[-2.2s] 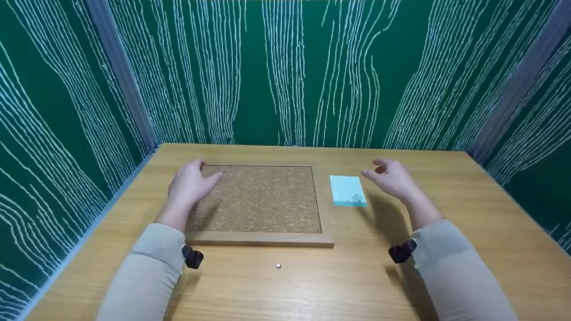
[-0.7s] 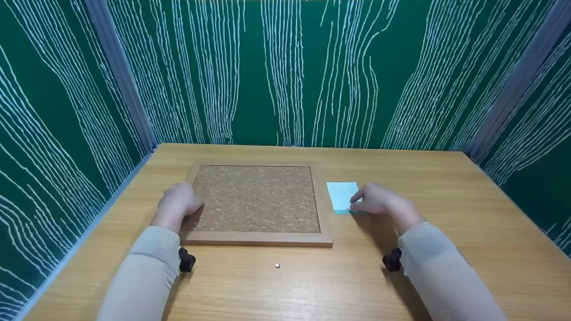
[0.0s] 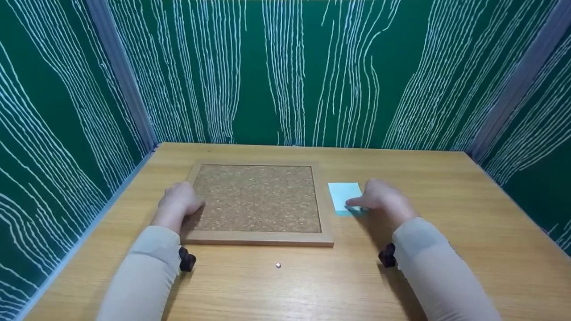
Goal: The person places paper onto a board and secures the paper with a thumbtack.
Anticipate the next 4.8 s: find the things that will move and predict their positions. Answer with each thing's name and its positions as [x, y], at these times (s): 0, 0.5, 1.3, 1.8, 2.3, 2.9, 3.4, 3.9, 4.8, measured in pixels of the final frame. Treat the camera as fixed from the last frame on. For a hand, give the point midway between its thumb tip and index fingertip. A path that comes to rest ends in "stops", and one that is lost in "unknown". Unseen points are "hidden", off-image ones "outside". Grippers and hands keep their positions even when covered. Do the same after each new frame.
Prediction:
light blue note paper: [346, 199] [345, 199] [344, 198] [345, 198] [348, 197] [355, 193] [357, 185] [360, 173] [360, 162]
left hand: [208, 198] [208, 198] [208, 200] [210, 201] [209, 199] [202, 199] [197, 207] stops
right hand: [367, 202] [365, 203] [364, 204] [365, 200] [370, 198] [378, 189] [380, 182] [386, 171] [387, 162]

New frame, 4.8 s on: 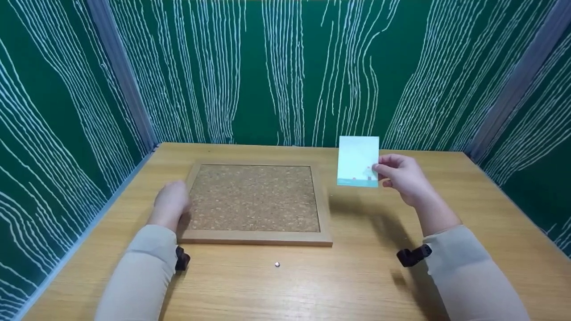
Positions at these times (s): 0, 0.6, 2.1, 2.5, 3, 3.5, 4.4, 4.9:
light blue note paper: [358, 161] [345, 160] [294, 177] [289, 186] [285, 197] [286, 205] stops
right hand: [385, 161] [371, 162] [321, 178] [315, 186] [309, 193] [310, 199] [314, 196] [316, 177]

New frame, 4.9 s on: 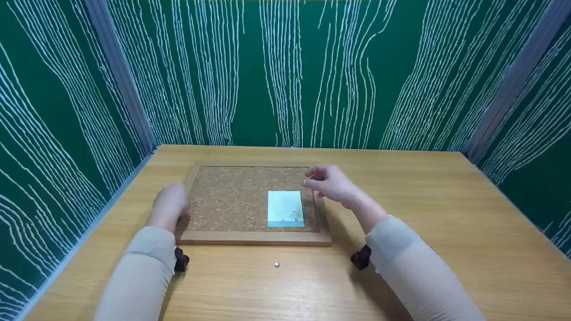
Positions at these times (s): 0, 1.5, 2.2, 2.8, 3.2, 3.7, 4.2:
left hand: [195, 205] [194, 203] [201, 195] [241, 180] [268, 199] [289, 232] [290, 256]
right hand: [315, 178] [307, 210] stops

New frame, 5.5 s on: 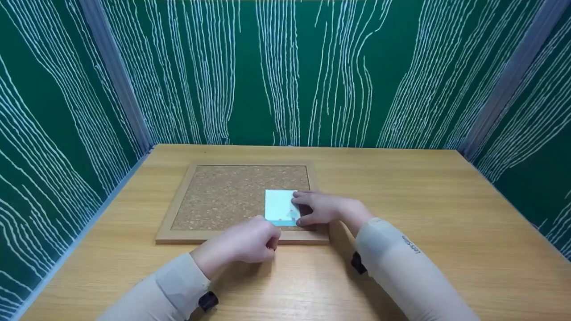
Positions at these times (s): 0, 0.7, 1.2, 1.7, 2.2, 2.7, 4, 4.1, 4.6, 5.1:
small metal thumbtack: [274, 263] [274, 263] [274, 263] [274, 263] [274, 263] [274, 263] hidden hidden hidden [277, 244]

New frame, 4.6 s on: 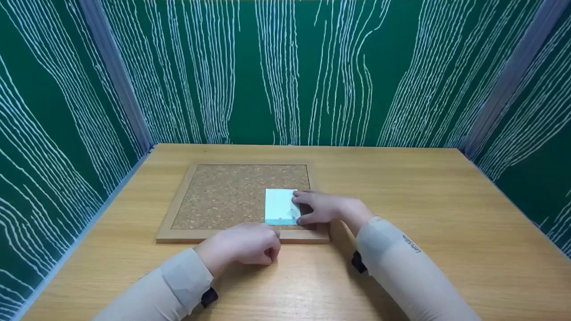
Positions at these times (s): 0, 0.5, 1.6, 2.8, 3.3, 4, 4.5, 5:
small metal thumbtack: hidden [278, 243] [266, 207] [265, 183] [275, 179] [278, 177] [280, 182] [279, 189]
left hand: [281, 258] [289, 241] [277, 206] [276, 179] [286, 175] [289, 173] [290, 179] [287, 186]

